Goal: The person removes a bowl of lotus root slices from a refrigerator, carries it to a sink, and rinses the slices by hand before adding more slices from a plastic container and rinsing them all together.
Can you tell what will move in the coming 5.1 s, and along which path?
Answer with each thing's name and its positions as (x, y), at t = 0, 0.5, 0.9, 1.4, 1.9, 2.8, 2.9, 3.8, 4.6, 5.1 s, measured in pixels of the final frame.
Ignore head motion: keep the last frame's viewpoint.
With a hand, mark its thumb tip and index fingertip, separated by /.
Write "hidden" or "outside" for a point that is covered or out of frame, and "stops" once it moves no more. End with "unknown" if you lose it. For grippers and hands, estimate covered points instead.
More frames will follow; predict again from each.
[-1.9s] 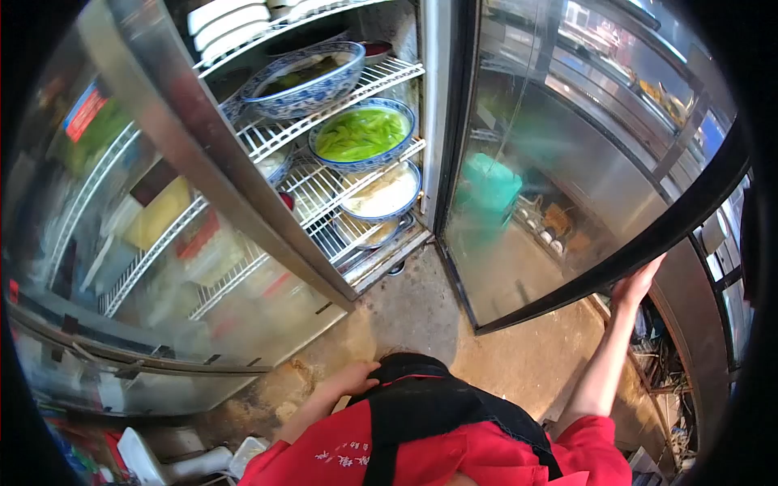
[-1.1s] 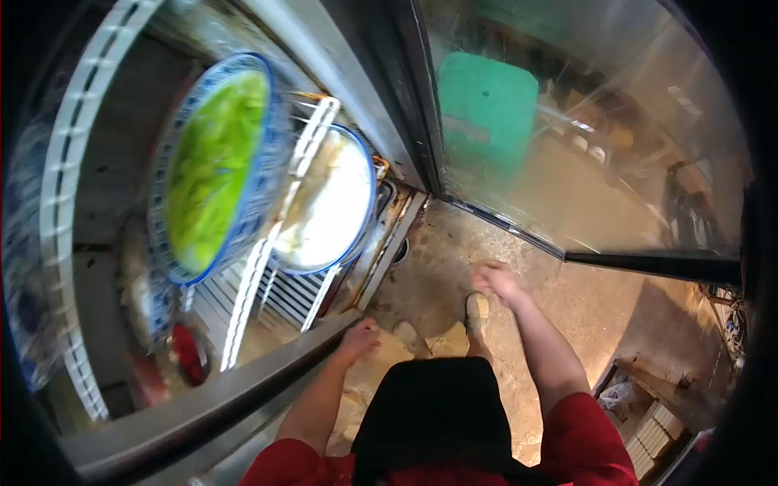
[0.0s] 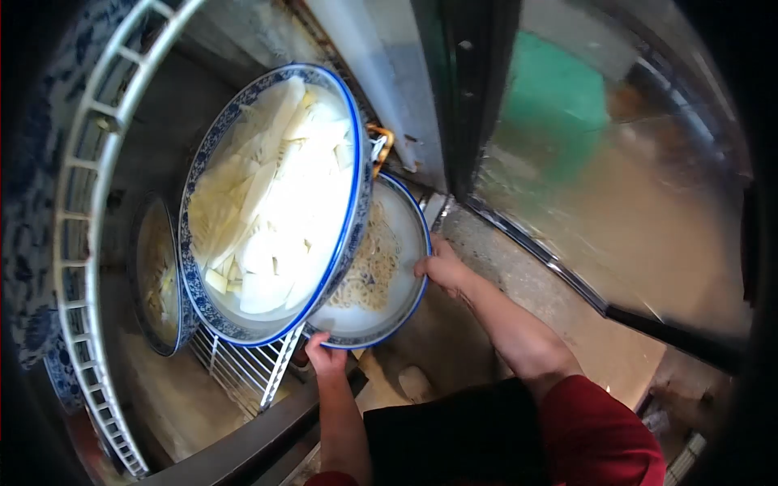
blue-and-white bowl of lotus root slices: (365, 265) (545, 470) hidden hidden hidden hidden hidden hidden hidden hidden
left hand: (325, 335)/(322, 310) (388, 478)/(407, 436) unknown
right hand: (418, 271)/(411, 244) outside/(582, 447) unknown

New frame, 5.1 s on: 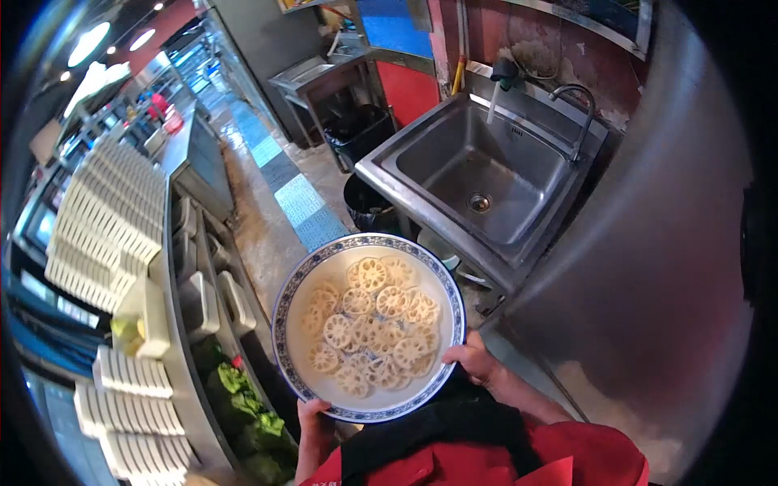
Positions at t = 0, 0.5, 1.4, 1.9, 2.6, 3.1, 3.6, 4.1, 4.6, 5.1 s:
blue-and-white bowl of lotus root slices: (368, 328) (367, 330) (367, 296) (362, 271) (352, 263) (369, 306) (367, 304) (377, 302) (376, 303) (349, 303)
white plastic strainer basket: hidden hidden hidden hidden hidden (389, 471) outside (511, 330) (503, 330) (503, 330)
left hand: (324, 405)/(325, 378) (303, 364)/(317, 342) (297, 320)/(307, 311) (297, 321)/(297, 300) (289, 312)/(296, 290) (298, 328)/(312, 312) (305, 316)/(314, 314) (309, 327)/(304, 327) (299, 323)/(311, 316) (294, 327)/(308, 311)
right hand: (446, 357)/(434, 332) (411, 395)/(418, 367) (398, 414)/(405, 409) (476, 362)/(479, 358) (488, 358)/(489, 361) outside outside (484, 398)/(482, 390) (377, 329)/(381, 321) (367, 280)/(364, 267)

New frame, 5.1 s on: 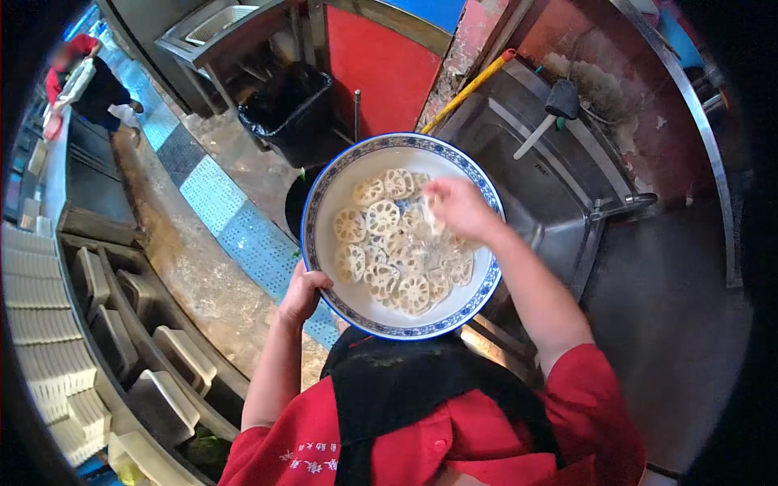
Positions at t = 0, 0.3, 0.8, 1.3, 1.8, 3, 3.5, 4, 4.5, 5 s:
blue-and-white bowl of lotus root slices: (402, 236) (398, 241) (404, 237) (413, 237) (435, 237) (500, 233) (526, 234) (495, 236) stops
lotus root slice: (433, 213) (321, 117) hidden hidden hidden hidden hidden hidden hidden hidden
left hand: (325, 283)/(334, 259) (326, 283)/(333, 247) (329, 280)/(339, 252) (321, 286)/(331, 256) (321, 280)/(326, 254) (426, 221)/(433, 203) (466, 187)/(474, 182) (426, 237)/(429, 236) (444, 238)/(439, 226) (396, 224)/(376, 185)
right hand: (431, 205)/(421, 192) (323, 114)/(320, 89) (488, 262)/(498, 252) (462, 301)/(454, 288) (453, 251)/(476, 218) (446, 252)/(462, 222) (490, 254)/(506, 233) (554, 245)/(557, 237) (615, 211)/(608, 208) (610, 203)/(607, 207)

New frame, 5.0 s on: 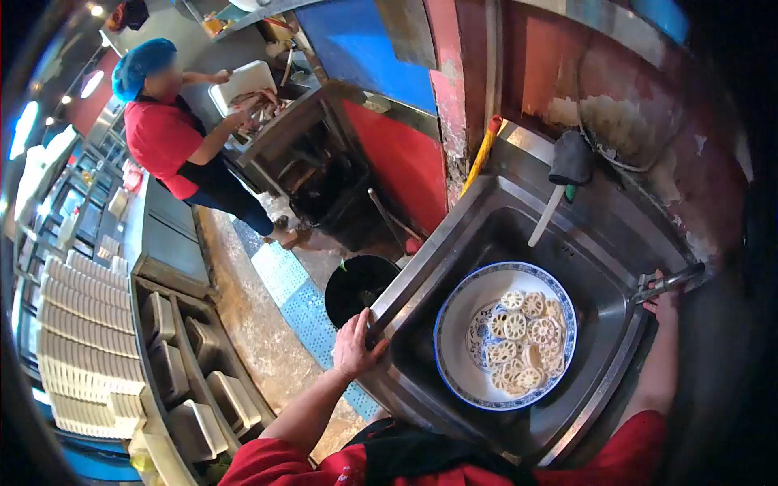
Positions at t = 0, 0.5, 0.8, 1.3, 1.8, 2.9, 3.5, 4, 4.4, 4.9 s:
small stack of lotus root slices: hidden hidden hidden hidden hidden hidden (516, 329) (516, 328) (523, 344) (529, 353)
right hand: (659, 273)/(658, 275) (617, 306)/(616, 306) (534, 331)/(546, 312) (537, 349)/(544, 337) (540, 361)/(548, 350) (483, 386)/(483, 383) (496, 336)/(501, 316) (506, 337)/(516, 315) (530, 352)/(527, 324) (542, 328)/(547, 311)

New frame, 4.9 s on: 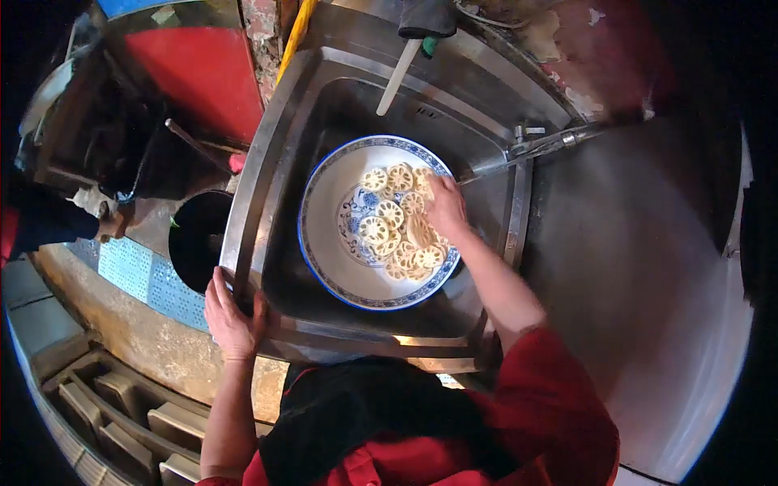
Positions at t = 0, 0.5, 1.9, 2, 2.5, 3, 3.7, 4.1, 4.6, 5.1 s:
handful of lotus root slices: hidden hidden (380, 179) (345, 177) (176, 263) hidden hidden hidden hidden hidden
handful of lotus root slices: hidden hidden hidden hidden hidden (371, 198) (215, 230) hidden hidden hidden
right hand: (423, 201)/(422, 182) (425, 189)/(419, 169) (385, 174)/(365, 160) (363, 165)/(331, 155) (229, 232)/(224, 212) (352, 210)/(361, 191) (213, 230)/(222, 205) (374, 211)/(379, 198) (430, 188)/(430, 172) (384, 276)/(401, 232)

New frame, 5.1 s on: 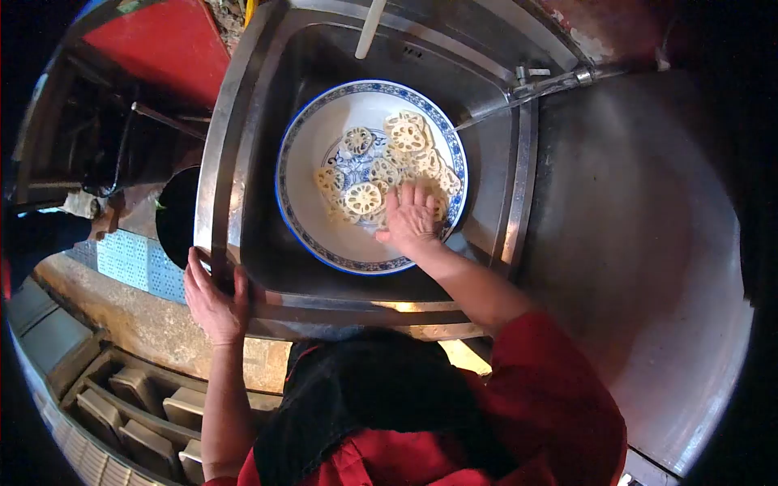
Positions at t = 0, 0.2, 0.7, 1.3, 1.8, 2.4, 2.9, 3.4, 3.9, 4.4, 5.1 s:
handful of lotus root slices: hidden hidden (410, 186) (392, 171) (337, 154) hidden hidden hidden hidden hidden hidden
few lotus root slices: hidden hidden hidden hidden hidden hidden hidden hidden (414, 166) (386, 170) (151, 278)
right hand: (379, 236)/(394, 186) (387, 227)/(395, 181) (408, 200)/(405, 172) (404, 174)/(397, 153) (354, 140)/(334, 122) (347, 242)/(348, 232) (398, 231)/(393, 214) (436, 189)/(436, 181) (407, 178)/(425, 138) (381, 179)/(386, 158) (234, 235)/(231, 211)

